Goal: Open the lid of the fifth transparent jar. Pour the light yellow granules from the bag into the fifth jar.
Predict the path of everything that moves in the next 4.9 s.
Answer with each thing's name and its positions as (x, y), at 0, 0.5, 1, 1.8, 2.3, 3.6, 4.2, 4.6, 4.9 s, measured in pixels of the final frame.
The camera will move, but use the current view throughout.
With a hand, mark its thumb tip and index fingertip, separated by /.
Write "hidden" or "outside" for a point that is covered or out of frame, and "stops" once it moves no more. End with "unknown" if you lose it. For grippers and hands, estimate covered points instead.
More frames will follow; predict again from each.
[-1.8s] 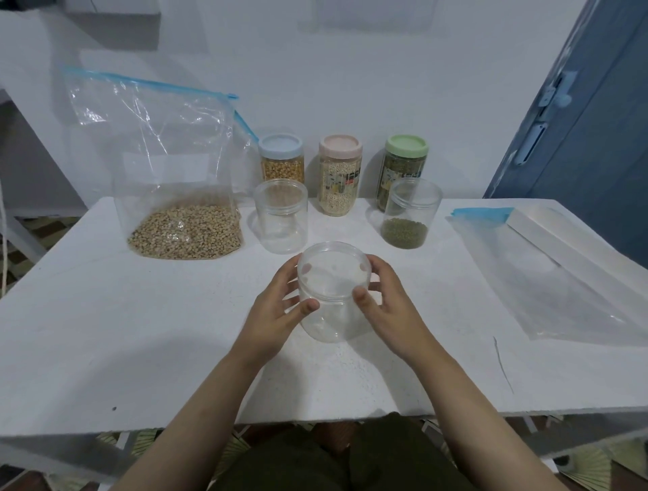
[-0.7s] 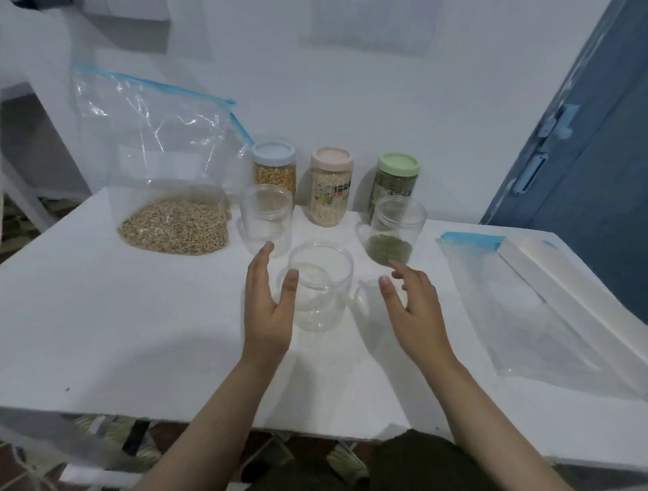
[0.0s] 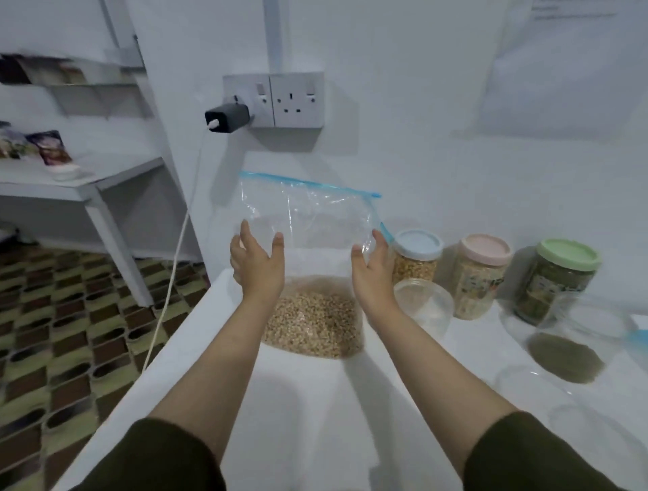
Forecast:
clear zip bag of light yellow granules: (312, 268) (306, 267) (353, 327) (395, 415) (400, 432) (406, 407) (390, 395) (387, 380) (365, 342)
left hand: (276, 234)/(244, 222) (260, 249)/(240, 217) (284, 302)/(256, 261) (423, 296)/(431, 265) (490, 303)/(490, 301) (354, 226)/(363, 231) (331, 376)/(321, 336) (311, 354)/(323, 325) (259, 286)/(282, 252)
right hand: (356, 245)/(372, 228) (360, 252)/(378, 219) (434, 306)/(460, 257) (499, 302)/(499, 290) (521, 323)/(523, 299) (440, 315)/(421, 268) (412, 270)/(385, 236) (412, 253)/(380, 218) (446, 214)/(409, 152)

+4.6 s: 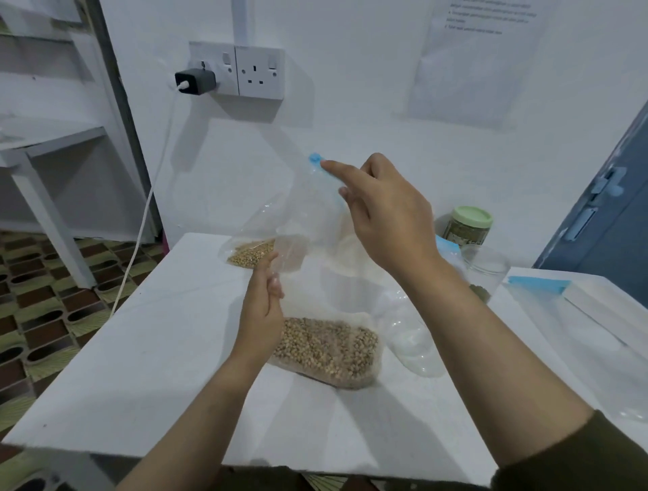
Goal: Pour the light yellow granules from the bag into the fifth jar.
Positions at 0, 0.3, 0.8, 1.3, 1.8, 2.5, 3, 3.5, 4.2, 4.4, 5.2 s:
clear zip bag of light yellow granules: (332, 283) (316, 247) (302, 289) (308, 273) (318, 289) (318, 290) (321, 291) (329, 283) (357, 211) (366, 196) (378, 201)
left hand: (275, 277)/(284, 252) (233, 218)/(253, 189) (228, 250)/(257, 221) (220, 259)/(242, 218) (231, 259)/(241, 246) (239, 257)/(216, 235) (246, 258)/(220, 238) (250, 250)/(228, 229) (267, 125)/(247, 102) (272, 108)/(250, 82) (303, 125)/(283, 89)
right hand: (350, 186)/(328, 160) (368, 149)/(345, 105) (375, 235)/(364, 201) (382, 230)/(377, 201) (391, 238)/(386, 209) (398, 242)/(397, 210) (402, 247)/(405, 216) (413, 244)/(415, 212) (470, 188)/(481, 157) (478, 175)/(490, 144) (480, 193)/(493, 166)

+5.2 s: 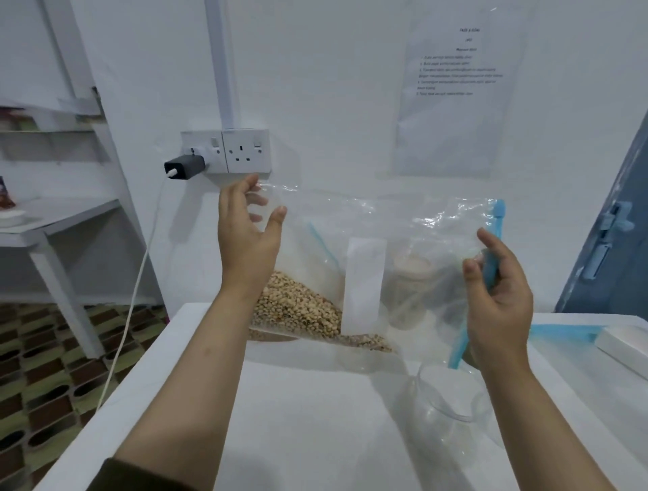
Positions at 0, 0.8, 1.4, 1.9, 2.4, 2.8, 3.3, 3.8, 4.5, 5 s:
clear zip bag of light yellow granules: (363, 275) (376, 285) (373, 289) (377, 287) (380, 278) (378, 278) (384, 276) (385, 277) stops
left hand: (280, 205)/(257, 174) (295, 201)/(273, 168) (290, 199)/(269, 164) (294, 193)/(271, 158) (301, 178)/(280, 142) (305, 178)/(285, 143) (315, 171)/(296, 135) (317, 171)/(300, 135) (321, 169)/(305, 132) (324, 168)/(309, 129)
right hand: (471, 259)/(480, 230) (482, 281)/(497, 250) (475, 288)/(493, 258) (483, 287)/(503, 256) (488, 282)/(514, 250) (482, 283)/(508, 251) (491, 288)/(520, 257) (491, 292)/(521, 262) (494, 297)/(525, 265) (496, 295)/(528, 264)

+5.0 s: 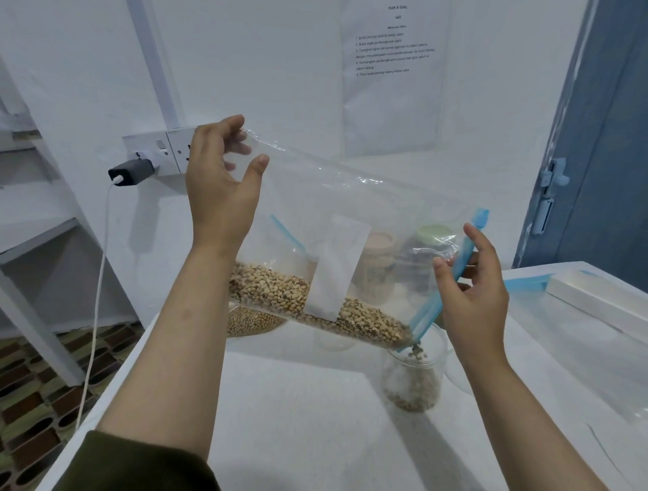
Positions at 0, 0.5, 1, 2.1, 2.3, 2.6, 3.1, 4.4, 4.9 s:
clear zip bag of light yellow granules: (340, 255) (342, 254) (344, 255) (348, 252) (349, 253) (350, 255) (353, 258) (356, 255) (358, 255)
left hand: (264, 156)/(242, 119) (268, 155)/(247, 119) (272, 157)/(251, 120) (276, 151)/(255, 116) (278, 152)/(257, 117) (280, 153)/(260, 117) (284, 155)/(265, 119) (288, 149)/(271, 113) (286, 148)/(269, 112)
right hand: (439, 256)/(464, 223) (441, 258)/(466, 225) (441, 258)/(467, 227) (447, 254)/(470, 223) (447, 255)/(471, 224) (448, 257)/(473, 226) (450, 260)/(473, 228) (454, 254)/(475, 223) (459, 254)/(479, 223)

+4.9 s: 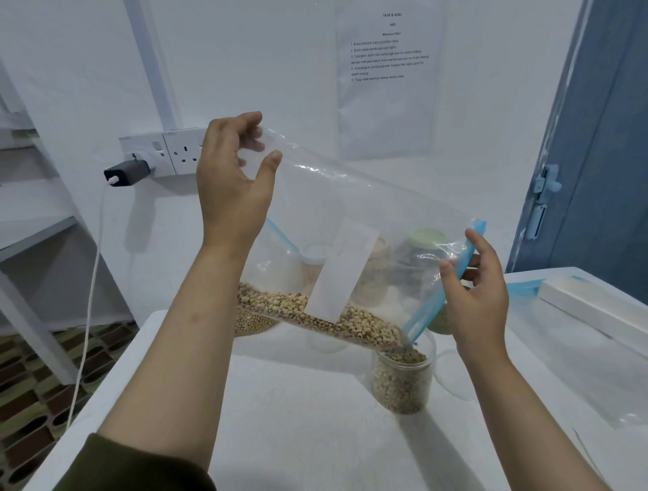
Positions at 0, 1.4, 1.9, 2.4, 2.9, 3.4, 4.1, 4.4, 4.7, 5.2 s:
left hand: (276, 153)/(259, 118) (282, 149)/(263, 113) (280, 150)/(260, 113) (283, 147)/(266, 111) (284, 145)/(269, 110) (286, 147)/(270, 114) (287, 146)/(272, 112) (290, 146)/(276, 113) stops
right hand: (446, 258)/(467, 228) (454, 263)/(477, 231) (455, 262)/(476, 230) (455, 263)/(476, 230) (453, 259)/(474, 227) (455, 250)/(476, 219) (451, 263)/(471, 230) (448, 267)/(470, 232) (437, 273)/(443, 246) (383, 222)/(387, 176)

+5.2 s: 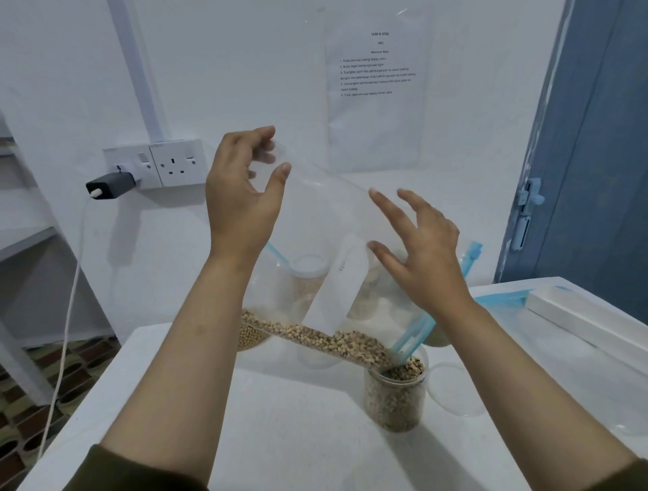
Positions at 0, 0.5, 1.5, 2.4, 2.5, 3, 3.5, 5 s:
left hand: (285, 164)/(271, 132) (286, 164)/(273, 130) (284, 161)/(271, 127) (258, 217)/(216, 171) (254, 228)/(228, 182) (243, 213)/(246, 177) (245, 197)/(243, 159) (269, 258)/(201, 235)
right hand: (374, 237)/(378, 191) (378, 229)/(379, 184) (381, 227)/(384, 183) (381, 229)/(387, 184) (381, 228)/(389, 183) (387, 226)/(396, 182) (391, 223)/(404, 178) (390, 217)/(394, 182)

